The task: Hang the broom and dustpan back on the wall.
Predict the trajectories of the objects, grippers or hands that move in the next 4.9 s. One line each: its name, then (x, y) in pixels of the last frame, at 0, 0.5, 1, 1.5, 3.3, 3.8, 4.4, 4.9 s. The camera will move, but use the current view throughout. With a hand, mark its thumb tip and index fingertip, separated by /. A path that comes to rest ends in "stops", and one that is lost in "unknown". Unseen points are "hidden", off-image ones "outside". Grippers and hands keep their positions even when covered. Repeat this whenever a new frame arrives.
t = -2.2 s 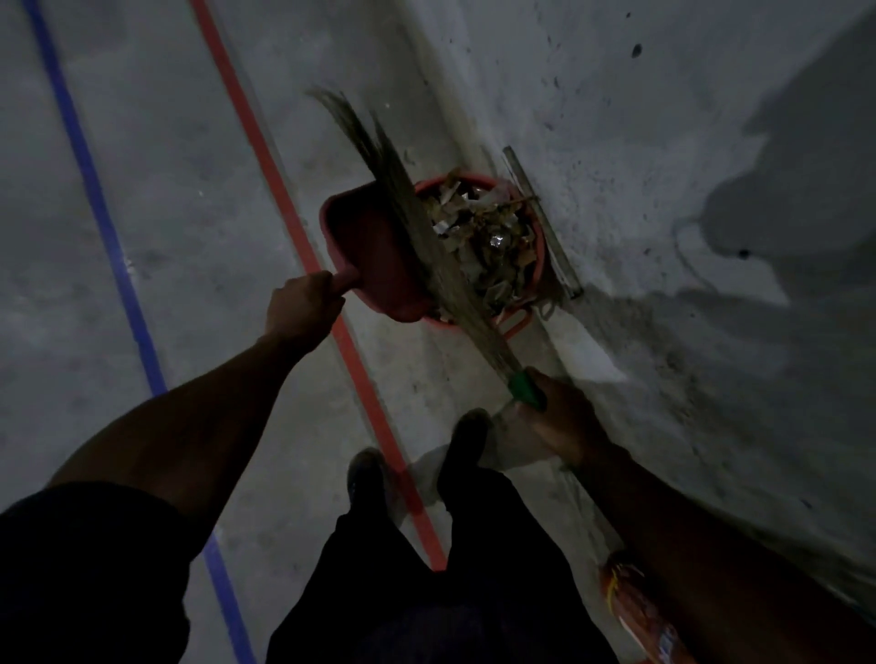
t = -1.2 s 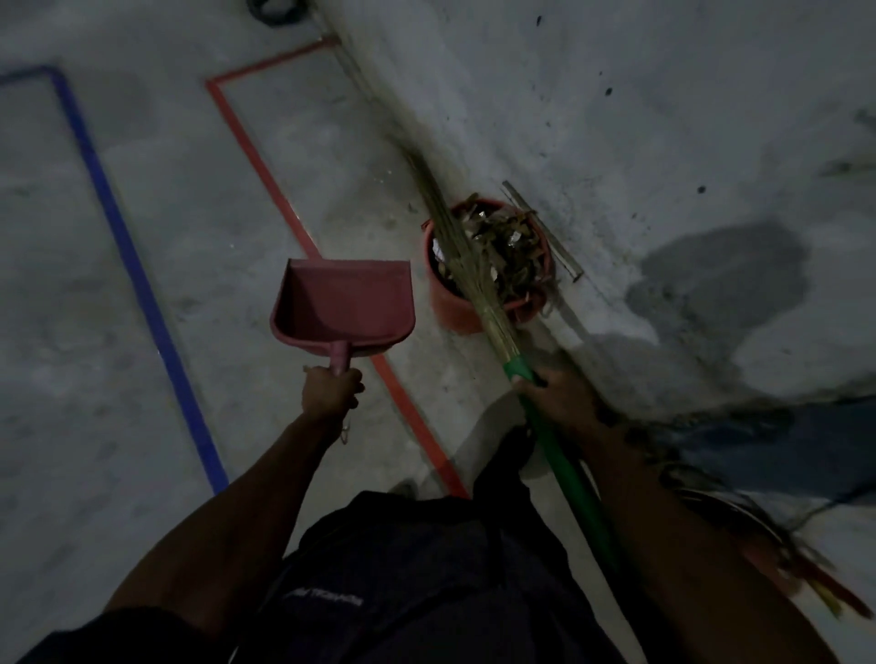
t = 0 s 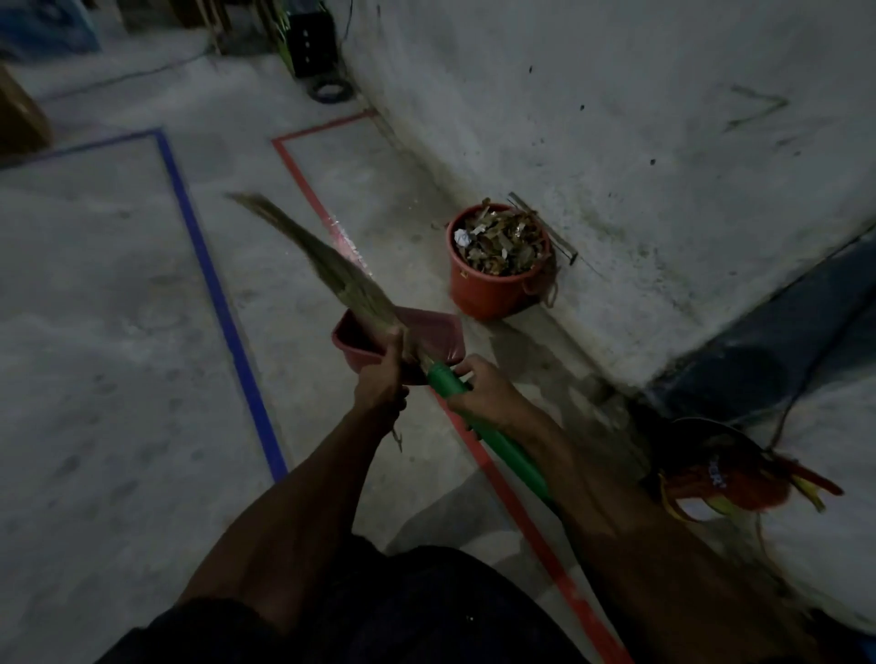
red plastic dustpan: (418, 338) (347, 330) (294, 317) (243, 303) (284, 333) (285, 329) (273, 321) (261, 338)
grass broom with green handle: (441, 376) (368, 366) (314, 344) (264, 325) (349, 395) (356, 397) (352, 381) (369, 386)
left hand: (395, 322)/(407, 367) (342, 334)/(346, 357) (296, 321)/(302, 335) (242, 307)/(253, 321) (231, 320)/(245, 322) (223, 299)/(243, 305) (251, 243)/(227, 240) (265, 218)/(251, 225)
right hand: (447, 402)/(452, 375) (376, 393)/(380, 362) (348, 374)/(347, 358) (441, 277)/(439, 287) (310, 338)/(323, 300) (321, 319)/(337, 296) (314, 306)/(322, 288) (353, 280)/(412, 238)

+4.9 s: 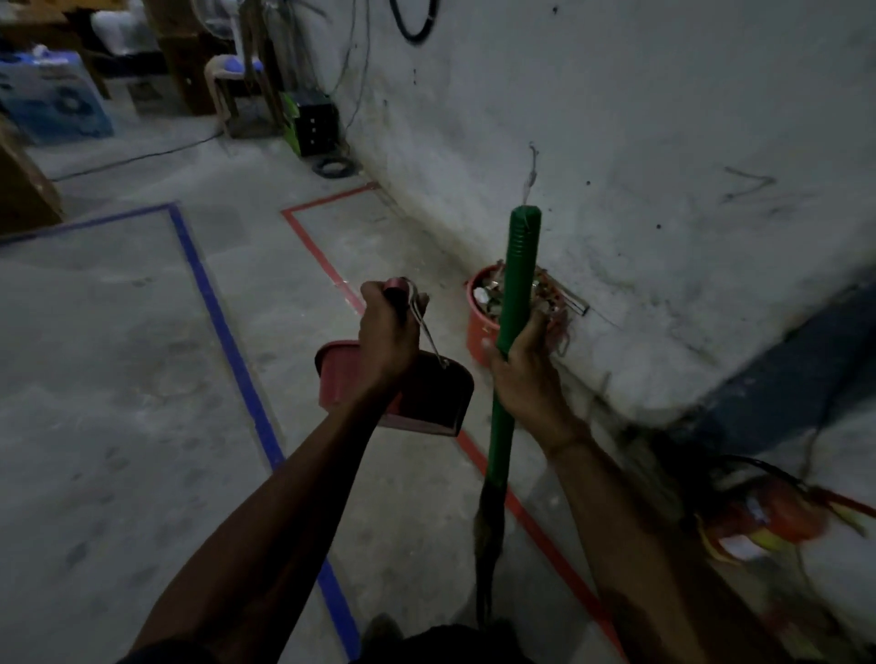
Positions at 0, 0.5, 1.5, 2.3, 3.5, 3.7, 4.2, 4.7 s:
red plastic dustpan: (408, 394) (535, 462) outside outside outside outside outside outside
grass broom with green handle: (501, 435) (635, 539) outside outside hidden hidden hidden hidden
left hand: (415, 288)/(400, 295) (580, 366)/(538, 335) outside unknown
right hand: (483, 339)/(530, 301) (706, 435)/(735, 415) outside unknown

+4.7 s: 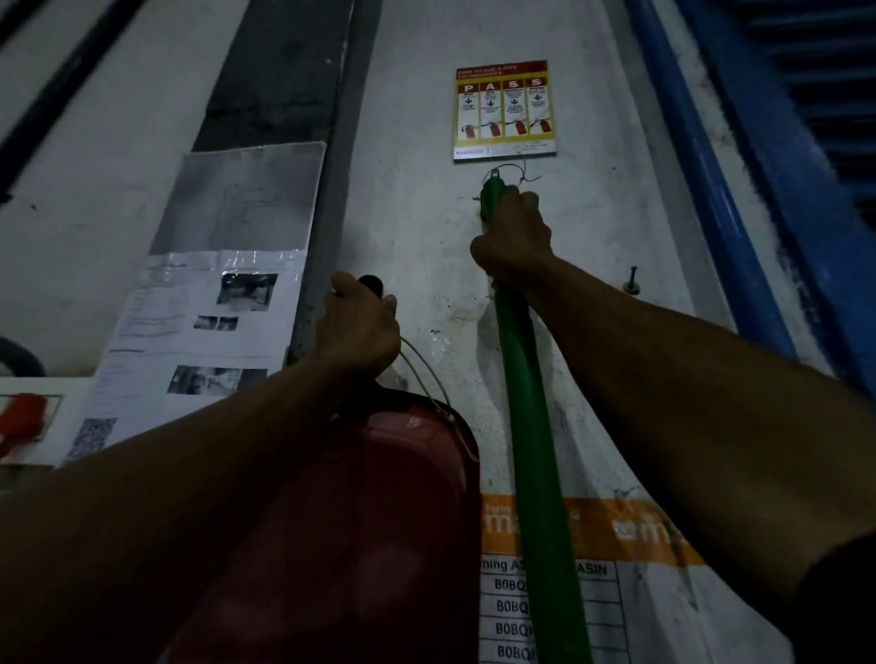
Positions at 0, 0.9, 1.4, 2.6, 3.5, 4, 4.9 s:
red plastic dustpan: (363, 541) (357, 527) (365, 536) (309, 623) outside hidden outside
grass broom with green handle: (539, 486) (581, 459) (589, 462) outside stops
left hand: (390, 292)/(345, 281) (388, 294)/(344, 279) (392, 300)/(346, 284) (368, 307)/(320, 294) outside outside (378, 351)/(408, 328)
right hand: (478, 245)/(506, 193) (478, 237)/(505, 171) (479, 269)/(504, 183) (406, 413)/(410, 420) (285, 453)/(279, 461) (328, 624)/(327, 610) (488, 317)/(474, 291)

